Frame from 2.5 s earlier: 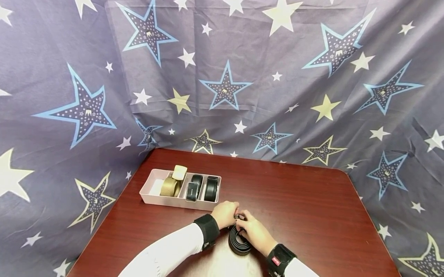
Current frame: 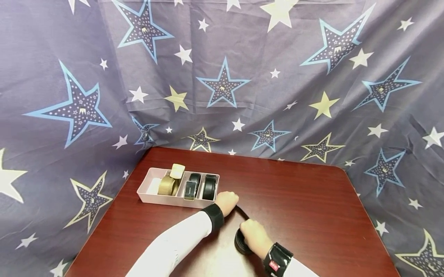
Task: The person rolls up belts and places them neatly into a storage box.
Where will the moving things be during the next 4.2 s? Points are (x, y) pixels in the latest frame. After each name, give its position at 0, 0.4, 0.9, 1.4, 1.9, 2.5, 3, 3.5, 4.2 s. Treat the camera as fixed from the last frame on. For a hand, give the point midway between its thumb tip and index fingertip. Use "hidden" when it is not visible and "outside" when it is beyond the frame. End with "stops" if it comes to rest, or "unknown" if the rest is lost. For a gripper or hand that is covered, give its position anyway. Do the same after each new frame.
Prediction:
black leather belt with silver buckle: (241, 239) (252, 221) (249, 223) (253, 232) (248, 233) (248, 232) (248, 224) (242, 211) (241, 224)
left hand: (225, 201) (211, 223) (238, 248) (238, 240) (239, 226) (241, 221) (240, 213) (234, 199) (232, 213)
right hand: (238, 232) (249, 212) (246, 216) (243, 226) (245, 234) (246, 237) (233, 250) (236, 256) (266, 240)

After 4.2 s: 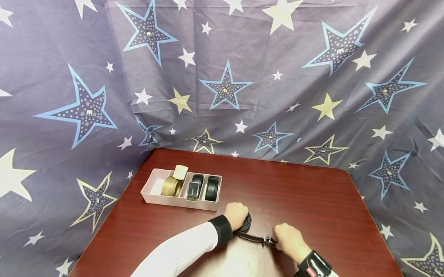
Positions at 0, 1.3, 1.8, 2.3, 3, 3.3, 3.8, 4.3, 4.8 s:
black leather belt with silver buckle: (243, 225) (247, 235) (242, 237) (239, 235) (239, 235) (238, 235) (238, 237) (241, 241) (240, 237)
left hand: (234, 215) (233, 234) (230, 242) (231, 209) (237, 215) (238, 213) (238, 201) (239, 195) (225, 211)
right hand: (269, 242) (238, 222) (234, 228) (234, 231) (234, 226) (233, 226) (230, 229) (233, 234) (235, 231)

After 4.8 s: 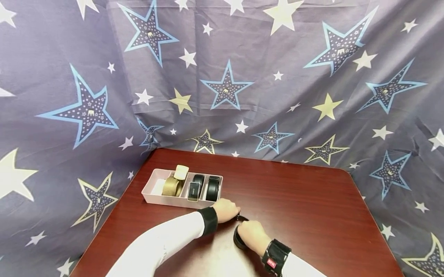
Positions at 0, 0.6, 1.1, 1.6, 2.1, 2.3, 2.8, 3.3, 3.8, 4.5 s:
black leather belt with silver buckle: (241, 237) (241, 232) (243, 235) (246, 235) (246, 234) (248, 231) (248, 229) (247, 237) (176, 156) hidden
left hand: (226, 211) (217, 228) (226, 236) (236, 236) (235, 237) (235, 238) (236, 238) (236, 241) (169, 158) unknown
right hand: (236, 231) (238, 227) (238, 227) (238, 223) (241, 227) (243, 223) (274, 209) (273, 212) (270, 213) unknown

